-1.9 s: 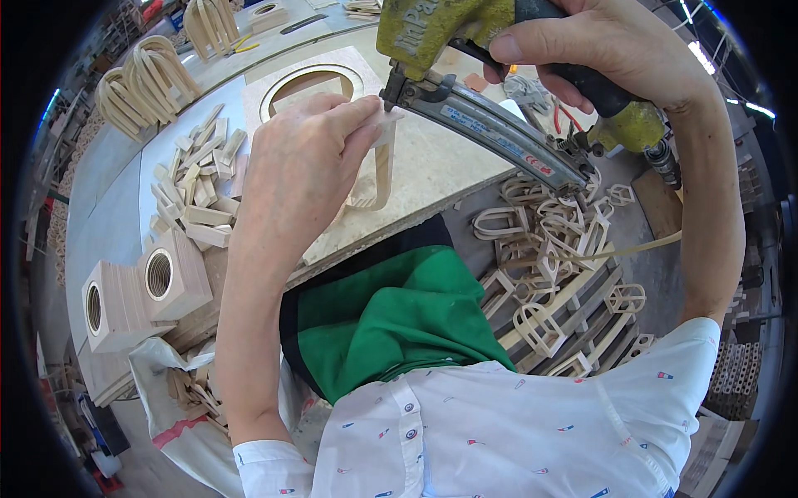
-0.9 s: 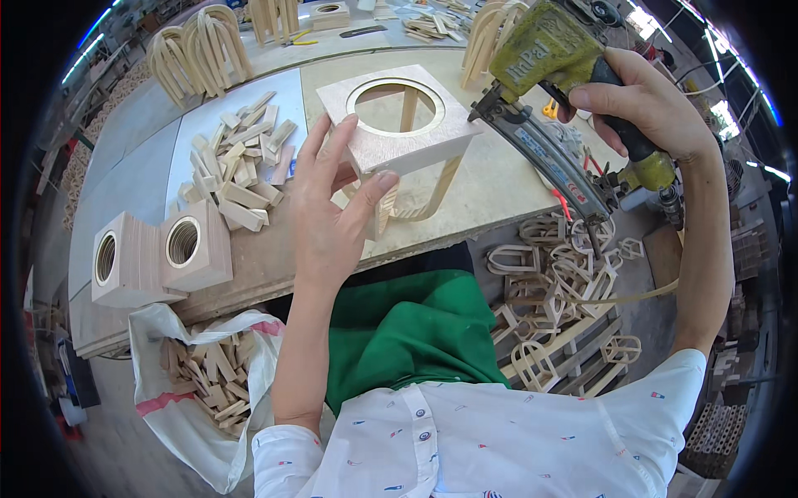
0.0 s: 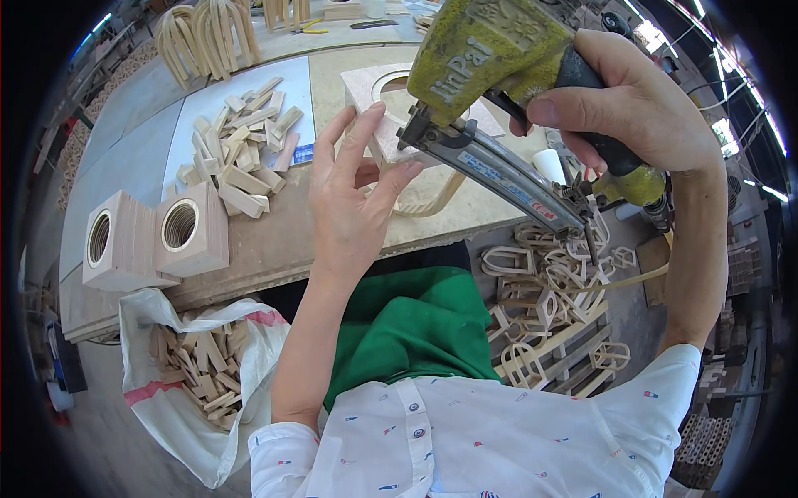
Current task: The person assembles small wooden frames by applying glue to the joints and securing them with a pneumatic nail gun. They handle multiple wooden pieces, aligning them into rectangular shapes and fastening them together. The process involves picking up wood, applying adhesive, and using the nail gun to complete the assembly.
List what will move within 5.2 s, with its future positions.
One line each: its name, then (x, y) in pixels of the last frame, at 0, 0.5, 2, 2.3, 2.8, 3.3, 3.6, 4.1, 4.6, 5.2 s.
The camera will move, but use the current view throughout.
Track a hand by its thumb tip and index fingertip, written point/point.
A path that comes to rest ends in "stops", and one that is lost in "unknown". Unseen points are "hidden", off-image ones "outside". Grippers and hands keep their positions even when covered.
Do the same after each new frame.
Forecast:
green pneumatic nail gun: (517, 110) (561, 108) (508, 84) (522, 90) (593, 126) (531, 93) (532, 94) (520, 97) (542, 123) (496, 144)
wooden frame with square holed top: (411, 139) (408, 138) (431, 137) (426, 139) (443, 149) (459, 164) (457, 165) (455, 170) (335, 159) (316, 228)
left hand: (415, 167)/(381, 109) (389, 158)/(313, 91) (435, 144)/(385, 100) (438, 163)/(376, 118) (423, 139)/(405, 94) (444, 161)/(417, 108) (440, 157)/(412, 107) (437, 158)/(409, 105) (248, 175)/(264, 150) (233, 229)/(263, 233)
right hand: (533, 111)/(528, 93) (582, 115)/(573, 108) (527, 84)/(517, 69) (541, 100)/(535, 85) (616, 139)/(601, 121) (555, 99)/(538, 83) (553, 100)/(535, 80) (552, 107)/(537, 85) (537, 122)/(540, 120) (472, 155)/(479, 142)

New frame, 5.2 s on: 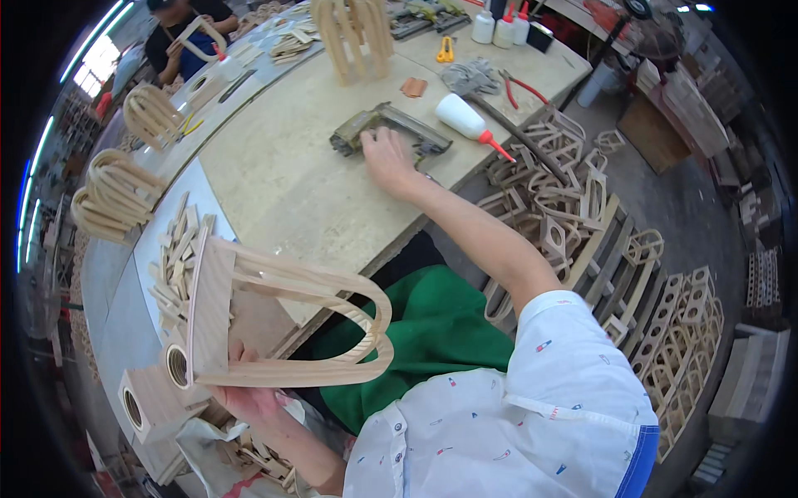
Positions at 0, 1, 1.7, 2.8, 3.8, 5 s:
green pneumatic nail gun: (384, 131) (386, 141) (386, 141) (380, 141) (391, 153) (375, 145)
wooden frame with square holed top: (268, 317) (581, 304) (597, 271) (563, 305) stops
copper-colored nail strip: (413, 87) (413, 87) (413, 87) (413, 87) (406, 93) (358, 206)
left hand: (195, 375)/(215, 365) (415, 293)/(416, 289) (389, 301)/(389, 295) (378, 304)/(373, 301) (401, 99)/(396, 96) (356, 215)/(354, 212)
right hand: (371, 155)/(371, 138) (588, 309)/(588, 313) (606, 274)/(606, 279) (398, 170)/(400, 151) (391, 197)/(389, 172) (365, 186)/(360, 189)

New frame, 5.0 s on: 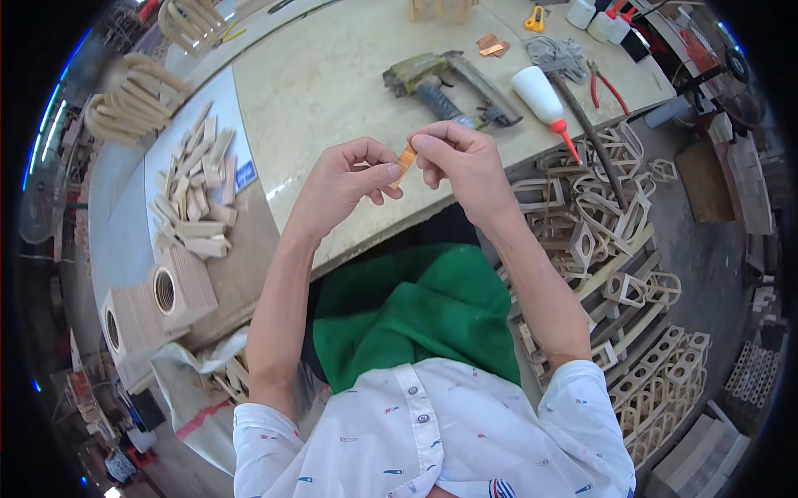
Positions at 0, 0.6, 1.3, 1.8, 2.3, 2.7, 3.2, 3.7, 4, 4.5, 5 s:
green pneumatic nail gun: (443, 90) (443, 90) (443, 90) (443, 90) (443, 90) (443, 90) (443, 90) (437, 88) (440, 84) (459, 139) (424, 179)
copper-colored nail strip: (404, 163) (376, 185) (376, 202) (380, 202) (381, 203) (382, 203) (370, 190) (352, 187) (339, 193) (323, 170) (342, 172)
left hand: (398, 171)/(396, 166) (375, 197)/(369, 188) (367, 211)/(352, 180) (368, 211)/(355, 177) (356, 206)/(366, 195) (359, 206)/(368, 194) (374, 196)/(369, 187) (354, 190)/(354, 178) (342, 195)/(334, 180) (337, 188)/(336, 172) (397, 220)/(352, 168)
right hand: (418, 141)/(411, 143) (398, 173)/(392, 176) (406, 205)/(399, 202) (406, 207)/(402, 200) (407, 190)/(402, 194) (408, 193)/(403, 193) (396, 193)/(395, 197) (437, 114)/(441, 98) (448, 98)/(455, 82) (479, 119)/(482, 128) (444, 159)/(442, 174)

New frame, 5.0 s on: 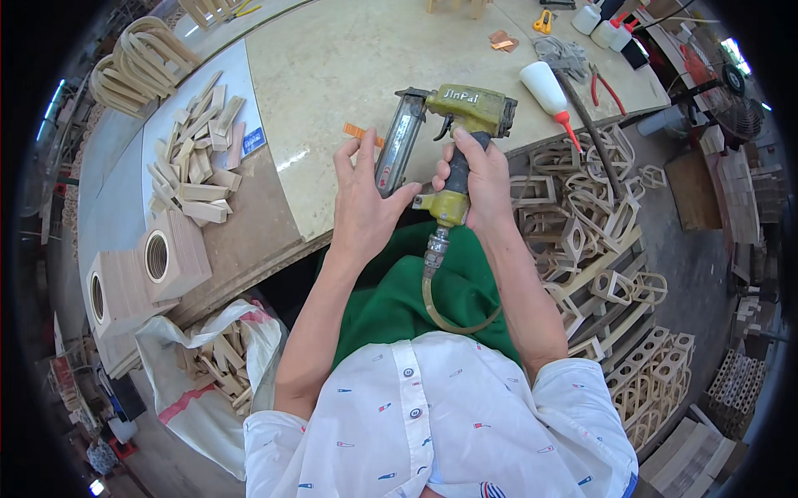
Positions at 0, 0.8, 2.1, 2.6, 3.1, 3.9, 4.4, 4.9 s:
green pneumatic nail gun: (444, 143) (446, 153) (431, 162) (428, 164) (425, 165) (430, 169) stops
copper-colored nail strip: (362, 133) (381, 151) (359, 152) hidden hidden (393, 146) stops
left hand: (410, 186)/(369, 132) (405, 192)/(388, 149) (364, 169)/(362, 159) (373, 156)/(366, 149) (380, 158)/(370, 149) (394, 159)/(381, 160) (390, 152)/(390, 156) (391, 149)/(392, 157)
right hand: (461, 129)/(457, 144) (456, 139)/(454, 150) (444, 140)/(448, 149) unknown

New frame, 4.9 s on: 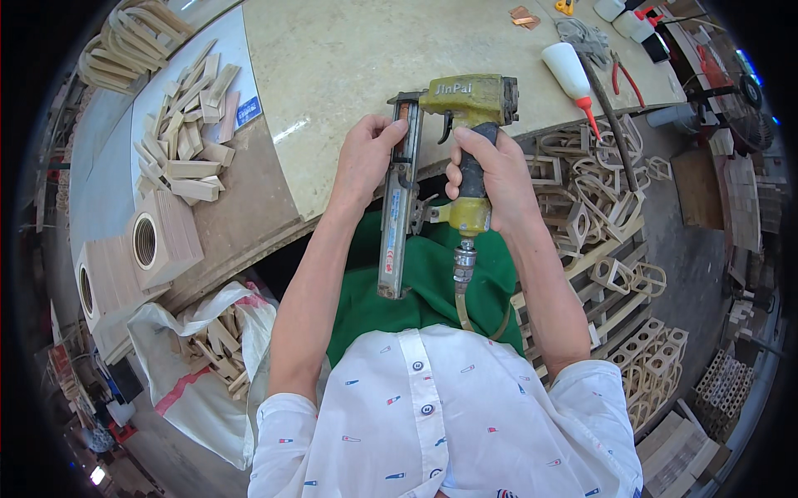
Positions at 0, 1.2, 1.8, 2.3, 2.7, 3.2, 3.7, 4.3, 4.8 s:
green pneumatic nail gun: (446, 149) (457, 201) (455, 214) (456, 206) (455, 201) (446, 179) (440, 184) (428, 133) (405, 103)
copper-colored nail strip: (403, 118) (406, 183) (405, 195) (406, 188) (406, 183) (395, 163) (389, 175) (378, 121) (359, 100)
left hand: (402, 122)/(402, 130) (409, 177)/(401, 150) (407, 195)/(400, 166) (407, 184)/(401, 157) (408, 178)/(399, 151) (399, 159)/(387, 134) (391, 170)/(379, 146) (380, 112)/(364, 93) (360, 95)/(341, 85)
right hand: (461, 130)/(461, 138) (471, 186)/(468, 189) (470, 202)/(466, 201) (472, 195)/(469, 196) (470, 188)/(468, 190) (463, 163)/(459, 167) (455, 164)/(452, 173) (449, 118)/(447, 124) (437, 111)/(442, 100)

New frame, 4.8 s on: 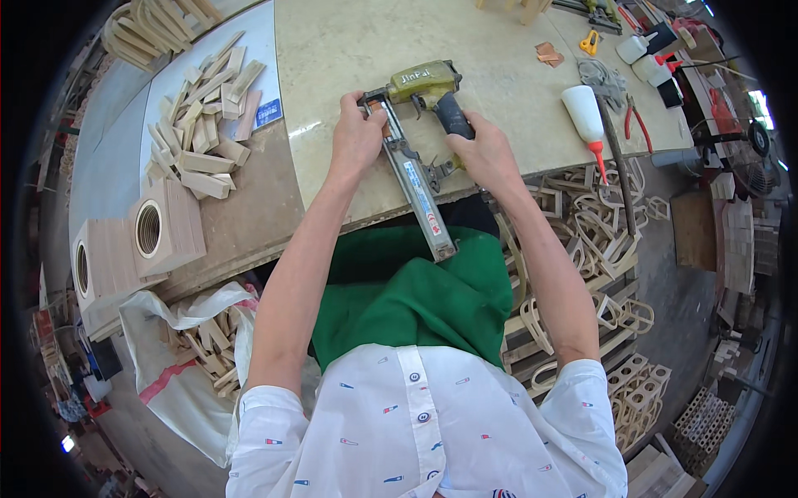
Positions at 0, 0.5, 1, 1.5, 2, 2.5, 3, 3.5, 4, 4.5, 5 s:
left hand: (382, 113)/(363, 98) (379, 114)/(360, 99) (374, 113)/(356, 99) (348, 145)/(371, 118) (357, 153)/(375, 122) (355, 153)/(374, 121) (357, 147)/(376, 120) (377, 127)/(363, 83) (369, 112)/(366, 80) (367, 106)/(367, 79) (374, 98)/(370, 74)
right hand: (455, 139)/(461, 128) (452, 137)/(460, 117) (404, 151)/(389, 131) (396, 154)/(385, 134) (435, 252)/(419, 180) (442, 255)/(423, 181) (438, 244)/(426, 165) (428, 224)/(422, 165) (423, 220)/(423, 171) (422, 218)/(419, 160) (432, 210)/(434, 145)

